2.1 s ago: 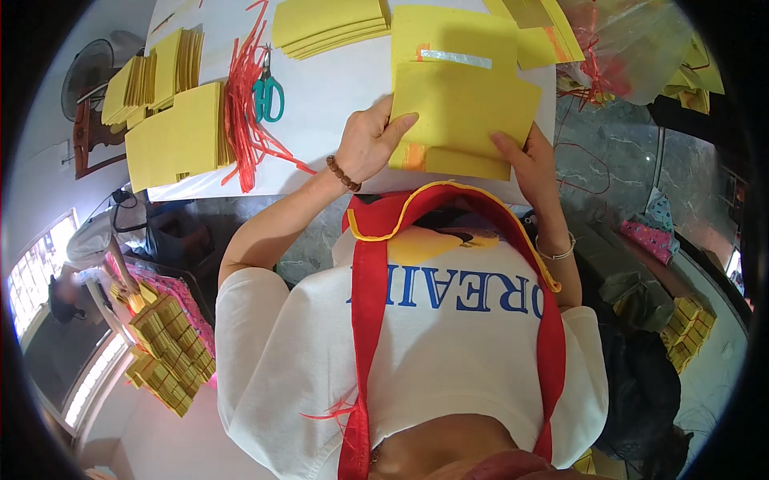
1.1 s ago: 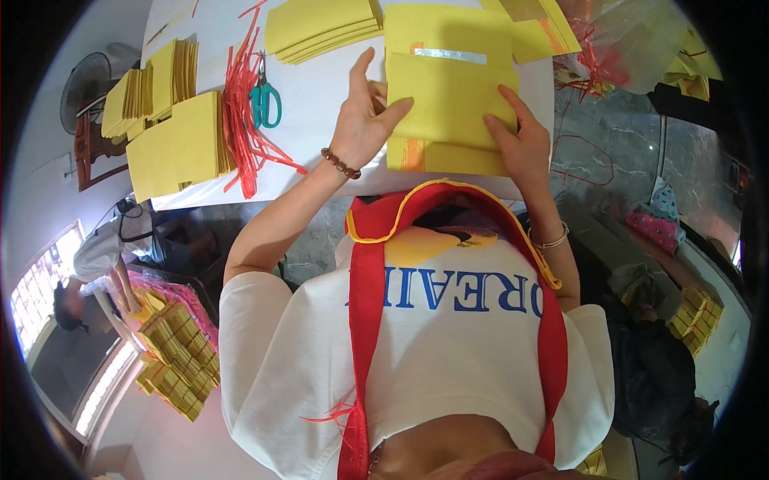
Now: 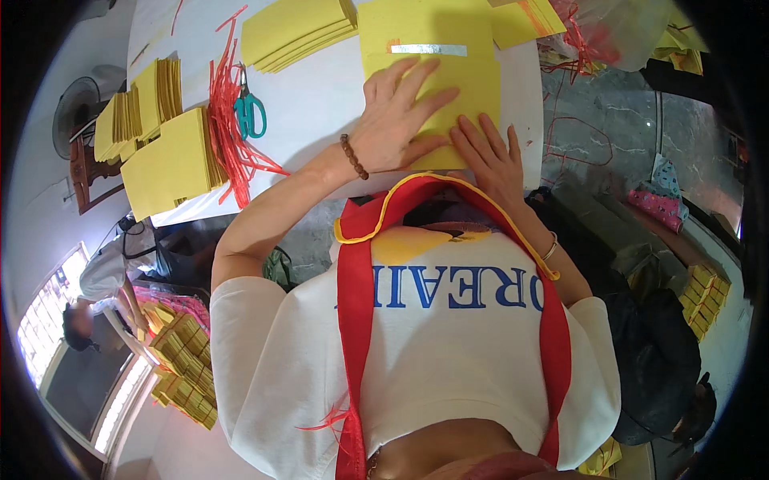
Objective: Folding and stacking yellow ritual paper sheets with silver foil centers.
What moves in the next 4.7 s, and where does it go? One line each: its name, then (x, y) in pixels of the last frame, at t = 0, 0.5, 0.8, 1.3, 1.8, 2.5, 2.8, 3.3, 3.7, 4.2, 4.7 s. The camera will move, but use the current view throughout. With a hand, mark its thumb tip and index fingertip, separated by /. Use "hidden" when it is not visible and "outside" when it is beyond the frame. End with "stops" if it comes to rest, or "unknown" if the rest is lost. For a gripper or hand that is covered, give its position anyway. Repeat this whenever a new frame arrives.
bunch of yellow foil paper sheets: (435, 98) (433, 101) (316, 11) (298, 16) (296, 15) (289, 24) stops
bunch of yellow foil paper sheets: hidden hidden (430, 83) (430, 83) (430, 83) (428, 83) (427, 87) (427, 81) (427, 80) (430, 77) (441, 131)
left hand: (440, 135)/(452, 88) (427, 126)/(441, 99) (298, 42)/(306, 5) (296, 43)/(305, 18) (296, 52)/(297, 15) (396, 164)/(404, 134) (386, 137)/(388, 128) (385, 130)/(385, 127) (384, 127)/(384, 127) (384, 141)/(396, 108) (379, 172)/(402, 157)
right hand: (450, 173)/(453, 131) (522, 139)/(511, 110) (543, 128)/(526, 108) (529, 128)/(513, 116) (516, 130)/(508, 114) (490, 124)/(482, 113) (511, 115)/(482, 110) (513, 112)/(484, 105) (512, 114)/(487, 100) (481, 123)/(484, 105) (483, 166)/(475, 148)

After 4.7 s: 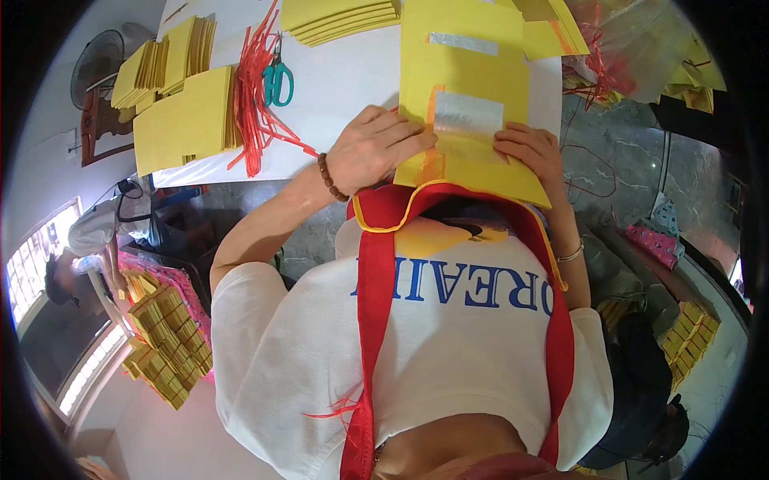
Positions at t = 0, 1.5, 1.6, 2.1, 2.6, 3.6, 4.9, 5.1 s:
bunch of yellow foil paper sheets: (469, 122) (468, 94) (468, 94) (466, 97) (467, 93) outside outside outside
left hand: (404, 150)/(431, 138) (456, 96)/(463, 68) (479, 115)/(491, 85) (473, 127)/(489, 89) (469, 139)/(489, 106) (328, 4)/outside (343, 23)/outside (408, 88)/(419, 60)
right hand: (504, 163)/(500, 143) (505, 123)/(512, 95) (504, 122)/(511, 94) (500, 147)/(514, 116) (484, 160)/(484, 131) (533, 146)/(534, 130) (531, 134)/(531, 116) (520, 129)/(521, 114)

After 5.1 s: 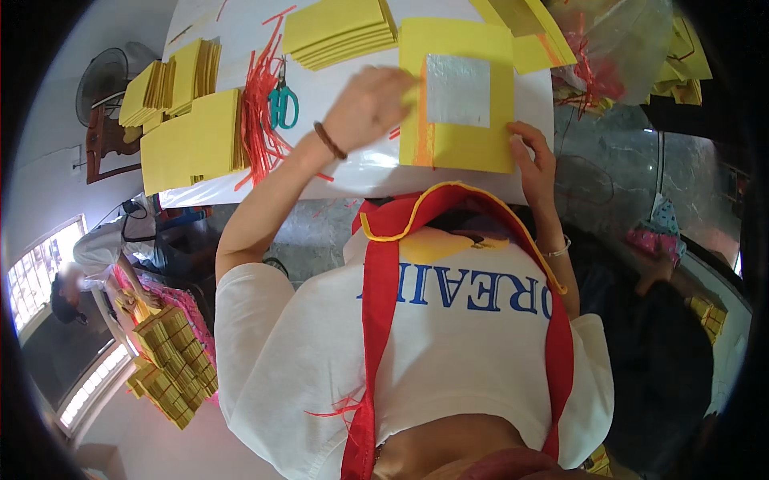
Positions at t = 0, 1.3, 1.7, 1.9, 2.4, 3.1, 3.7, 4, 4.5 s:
bunch of yellow foil paper sheets: (457, 92) (456, 90) (455, 90) (457, 92) (462, 118) (457, 118) (455, 115) (453, 119) (453, 121)
left hand: (407, 109)/(416, 82) (426, 122)/(422, 127) (424, 120)/(425, 122) (423, 134)/(430, 115) (398, 139)/(430, 126) (417, 120)/(421, 118) (417, 101)/(405, 79) (468, 154)/(477, 115) (459, 160)/(473, 118)
right hand: (514, 142)/(514, 128) (526, 130)/(510, 123) (512, 137)/(507, 124) (504, 137)/(505, 126) (510, 142)/(520, 120) (496, 136)/(505, 113) (492, 131)/(499, 108) (491, 132)/(500, 109) (463, 184)/(467, 150)

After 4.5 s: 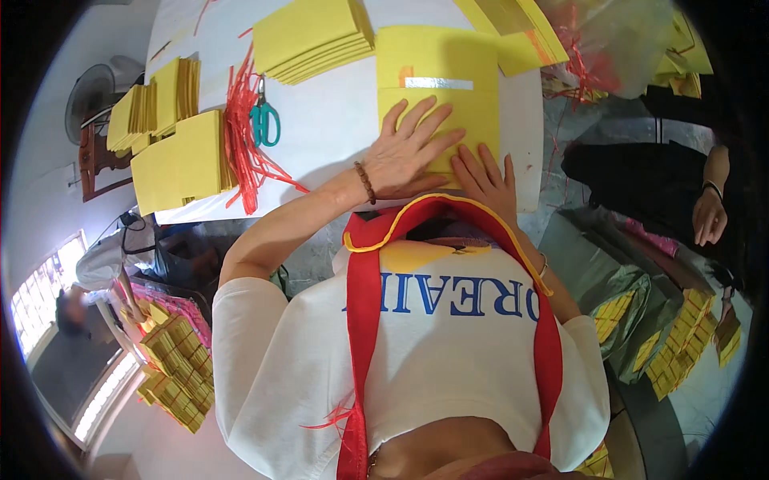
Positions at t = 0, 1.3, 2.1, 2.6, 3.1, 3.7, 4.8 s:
bunch of yellow foil paper sheets: (439, 130) (311, 27) hidden hidden hidden hidden hidden
stack of folded yellow paper: (312, 40) (312, 40) (319, 42) (327, 36) (315, 17) outside outside
left hand: (444, 171)/(457, 128) (301, 50)/(317, 23) (301, 51)/(280, 47) (301, 36)/(309, 43) (286, 26)/(290, 19) (351, 37)/outside outside
right hand: (450, 194)/(453, 159) (534, 146)/(515, 134) (329, 32)/(343, 3) (351, 16)/outside outside (394, 19)/outside outside

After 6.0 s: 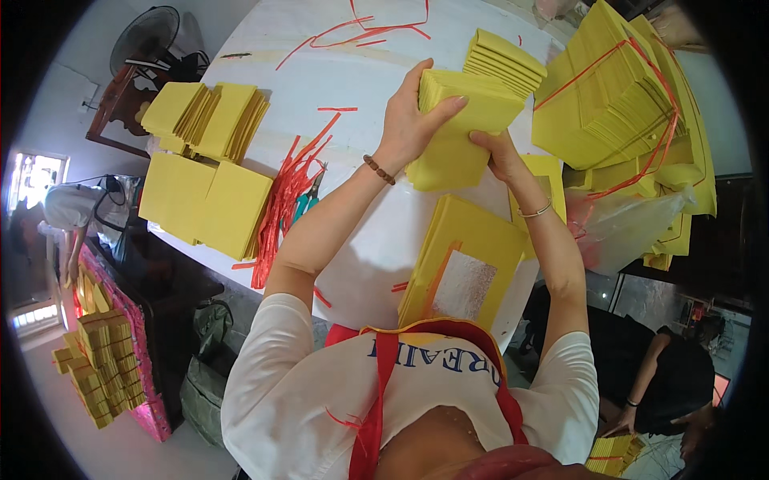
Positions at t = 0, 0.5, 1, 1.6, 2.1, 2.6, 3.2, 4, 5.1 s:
stack of folded yellow paper: (463, 127) (447, 108) (435, 108) (430, 114) (418, 118) stops
left hand: (466, 108)/(416, 61) (410, 67)/(390, 57) (403, 79)/(402, 89) (390, 93)/(388, 102) (383, 111)/(381, 116) (409, 129)/(409, 108) (405, 128)/(410, 115) (407, 132)/(413, 115) (405, 148)/(421, 125)
right hand: (471, 131)/(464, 106) (499, 81)/(459, 92) (471, 105)/(460, 101) (462, 105)/(451, 110) (448, 106)/(445, 106) (447, 110)/(449, 107) (439, 104)/(441, 109) (444, 105)/(446, 111) (444, 111)/(450, 110)

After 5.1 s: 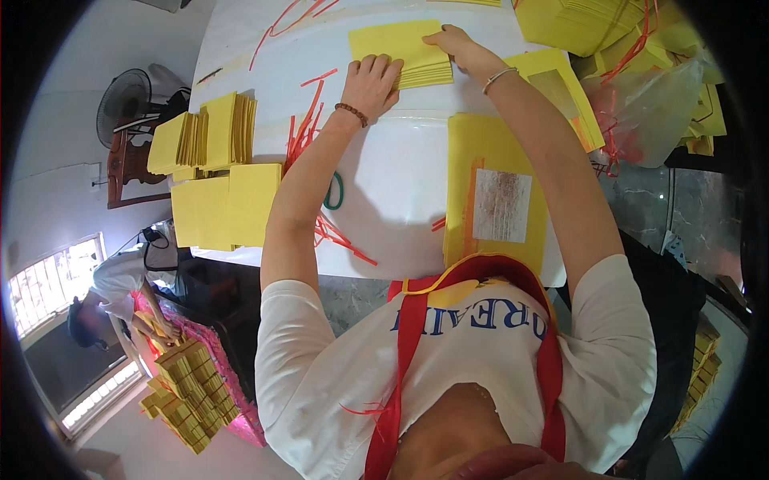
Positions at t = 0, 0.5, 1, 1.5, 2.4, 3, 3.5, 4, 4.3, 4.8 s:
stack of folded yellow paper: (401, 55) (401, 55) (397, 81) (397, 81) hidden hidden hidden hidden hidden hidden
left hand: (395, 90)/(399, 62) (400, 85)/(395, 53) (423, 154)/(422, 141) (436, 175)/(442, 157) (459, 263)/(474, 241) (457, 251)/(458, 245) (457, 234)/(455, 234) (457, 233)/(458, 231) (457, 234)/(457, 232) (446, 237)/(467, 219)
right hand: (420, 42)/(428, 39) (535, 62)/(525, 51) (559, 190)/(547, 174) (550, 193)/(539, 171) (532, 238)/(528, 227) (537, 230)/(528, 224) (534, 250)/(529, 226) (528, 236)/(529, 219) stops

